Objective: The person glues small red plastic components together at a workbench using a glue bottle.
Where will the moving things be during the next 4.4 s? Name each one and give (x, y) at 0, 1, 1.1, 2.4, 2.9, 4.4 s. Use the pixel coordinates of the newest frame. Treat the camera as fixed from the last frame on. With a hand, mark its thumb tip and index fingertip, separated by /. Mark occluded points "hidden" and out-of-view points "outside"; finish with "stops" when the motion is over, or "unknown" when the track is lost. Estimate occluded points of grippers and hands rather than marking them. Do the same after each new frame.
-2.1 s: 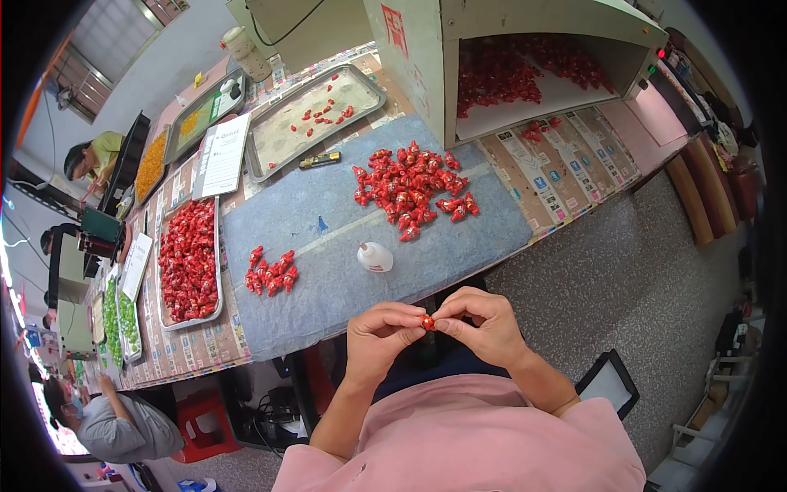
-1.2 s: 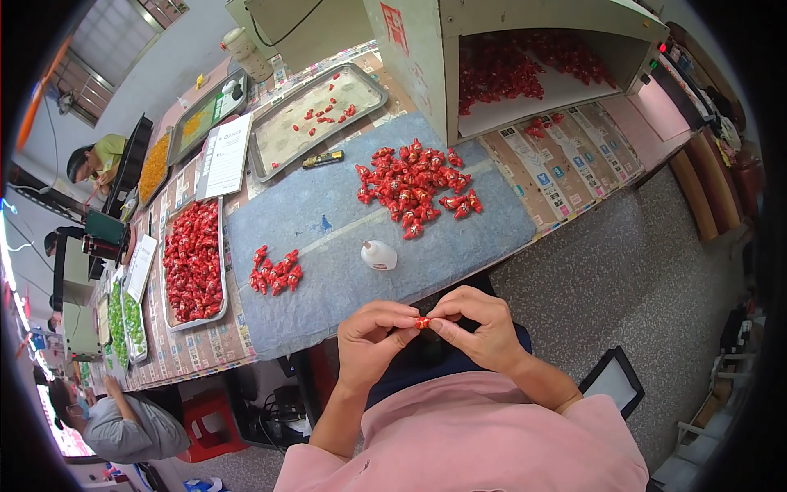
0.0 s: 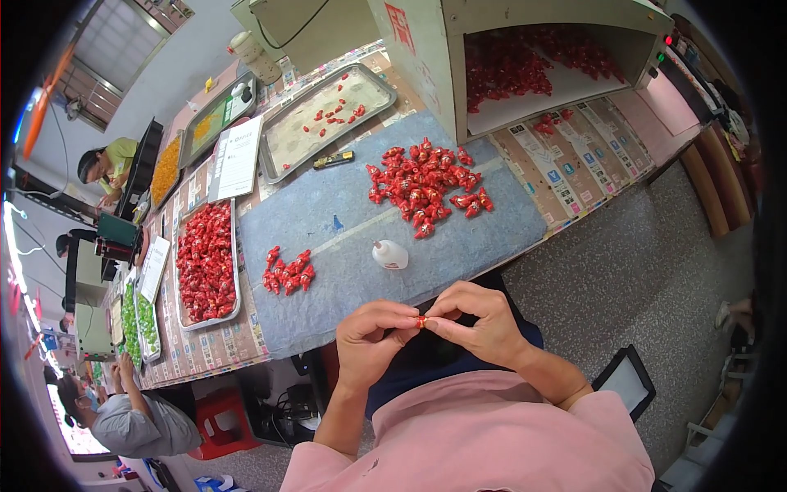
white glue bottle: (391, 255) (457, 263) (468, 262) (484, 295) (482, 295) hidden
red plastic figure: (421, 321) hidden hidden (322, 278) stops
left hand: (414, 330)/(413, 321) (358, 276)/(351, 268) (370, 272)/(364, 263) (425, 291)/(412, 274) stops
right hand: (431, 325)/(431, 313) (446, 278)/(451, 246) (453, 277)/(460, 244) (465, 311)/(484, 283) (463, 310)/(481, 281) unknown

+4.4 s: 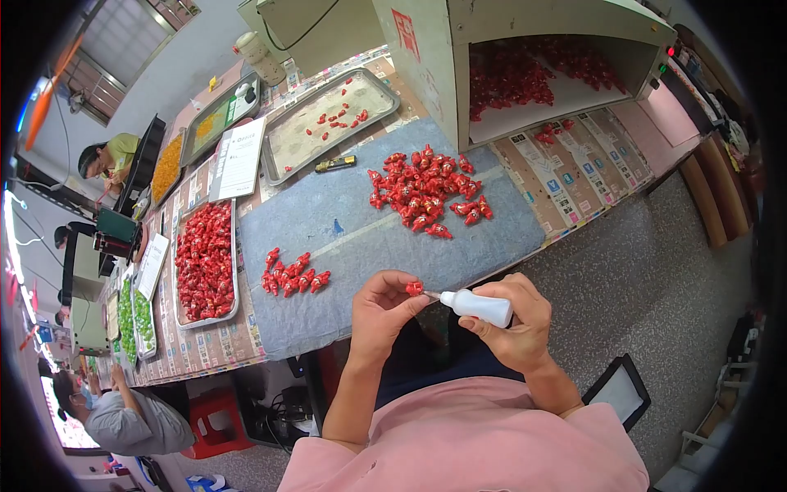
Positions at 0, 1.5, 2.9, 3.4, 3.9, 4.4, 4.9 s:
red plastic figure: (414, 288) (404, 304) (431, 310) (435, 317) (437, 318) (425, 317) (337, 274)
left hand: (426, 299)/(414, 283) (403, 318)/(402, 292) (432, 321)/(422, 303) (435, 323)/(428, 312) (432, 321)/(430, 317) (421, 321)/(416, 316) (337, 285)/(331, 280)

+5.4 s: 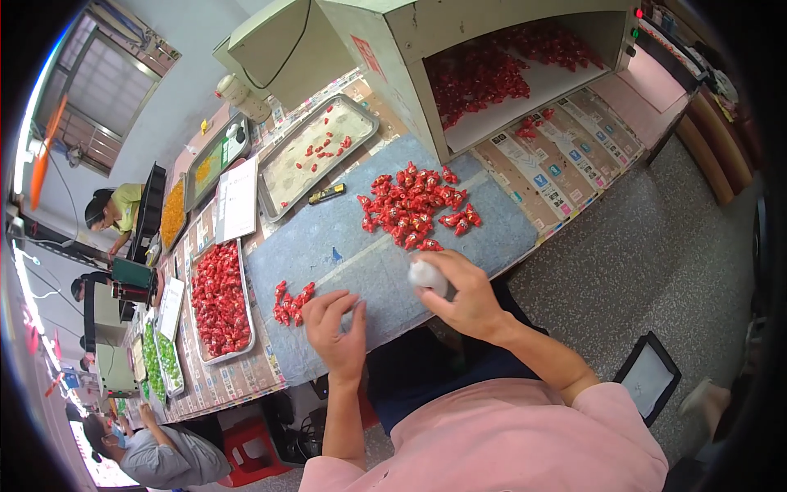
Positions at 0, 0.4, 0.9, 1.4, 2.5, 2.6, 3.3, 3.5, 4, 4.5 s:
white glue bottle: (427, 278) (489, 277) (481, 284) (482, 298) (475, 311) (475, 311) (475, 317) (474, 317) (477, 303) (399, 284)
red plastic figure: hidden hidden hidden (406, 298) (417, 305) (417, 305) (417, 306) (418, 306) (412, 309) (390, 328)
left hand: (360, 306)/(352, 299) (411, 244)/(409, 233) (400, 261)/(403, 247) (406, 308)/(404, 289) (416, 313)/(417, 295) (416, 313)/(417, 295) (415, 313)/(417, 296) (416, 313)/(418, 296) (408, 314)/(414, 296) (381, 338)/(392, 317)
right hand: (422, 294)/(421, 258) (479, 290)/(484, 258) (469, 298)/(473, 264) (469, 315)/(480, 272) (462, 328)/(475, 296) (462, 327)/(475, 296) (460, 332)/(475, 304) (460, 333)/(474, 304) (463, 318)/(479, 292) (399, 299)/(398, 270)

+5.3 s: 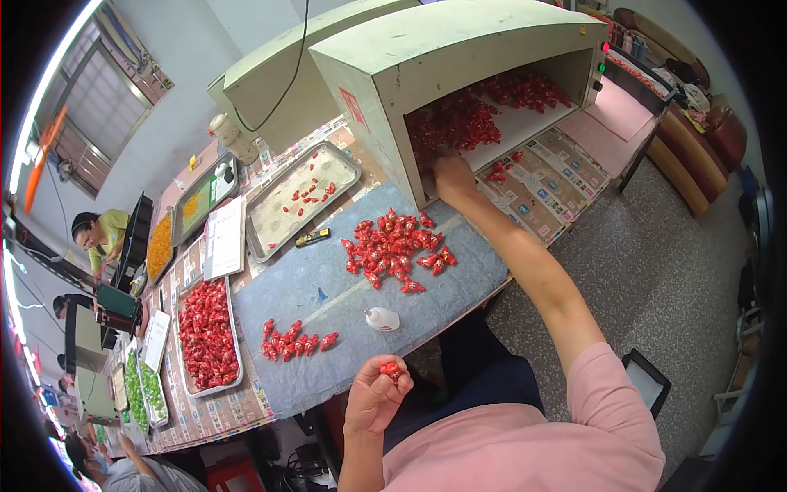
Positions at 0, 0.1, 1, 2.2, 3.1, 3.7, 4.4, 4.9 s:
white glue bottle: (382, 319) (382, 319) (382, 319) (382, 319) (382, 319) (383, 320) (453, 328) (456, 348)
red plastic figure: (390, 369) (387, 370) (416, 357) (424, 365) (332, 331) (324, 328) (314, 325) (314, 325)
red plastic figure: (374, 279) (374, 279) (374, 279) (374, 279) (374, 279) (374, 279) (378, 312) (397, 341)
left hand: (383, 380)/(387, 360) (382, 379)/(387, 359) (406, 366)/(409, 347) (421, 376)/(416, 362) (335, 340)/(330, 331) (345, 316)/(343, 305) (380, 318)/(379, 305) (396, 348)/(397, 333)
right hand: (435, 175)/(429, 167) (436, 178)/(431, 172) (432, 353)/(429, 346) (432, 362)/(433, 360) (428, 354)/(424, 346) (384, 338)/(380, 308) (442, 344)/(448, 312) (443, 361)/(454, 336)

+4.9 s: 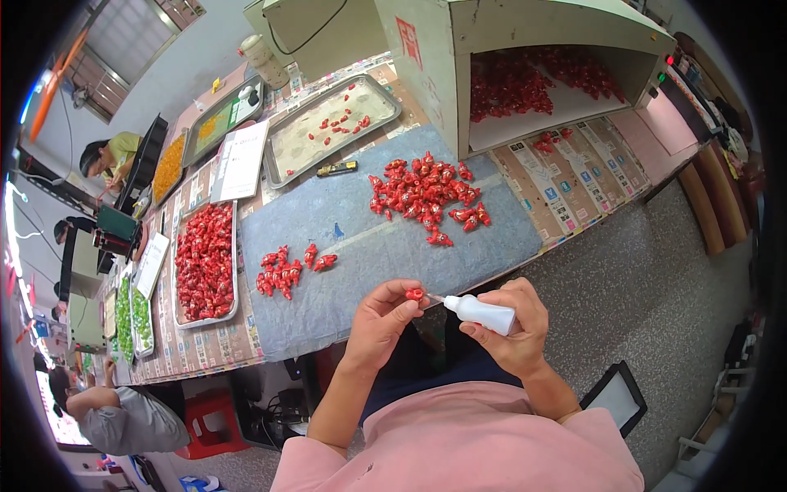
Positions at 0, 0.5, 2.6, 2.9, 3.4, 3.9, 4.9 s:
white glue bottle: (482, 314) (482, 311) (430, 269) (408, 260) stops
red plastic figure: (414, 294) (418, 296) (401, 308) (395, 318) (408, 320) (406, 324) (438, 323)
left hand: (412, 302)/(416, 285) (417, 305)/(419, 288) (401, 315)/(409, 297) (387, 327)/(395, 307) (401, 330)/(409, 311) (402, 333)/(406, 313) (440, 332)/(429, 323)
right hand: (462, 326)/(482, 300) (463, 326)/(482, 298) (428, 281)/(438, 255) (411, 278)/(413, 249) (479, 127)/(474, 118) (479, 137)/(481, 129) (452, 331)/(454, 320)

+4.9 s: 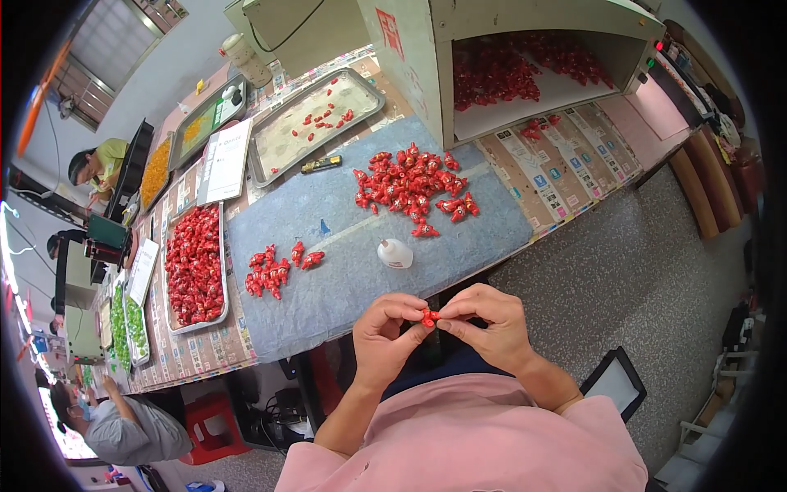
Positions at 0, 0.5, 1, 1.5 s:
red plastic figure: (428, 317) (433, 318) (428, 318) (365, 283)
left hand: (431, 326)/(419, 318) (432, 326)/(425, 322) (430, 325)/(422, 323) (366, 294)/(359, 288)
right hand: (443, 325)/(444, 313) (448, 323)/(444, 314) (442, 320)/(440, 314) (432, 305)/(427, 284)

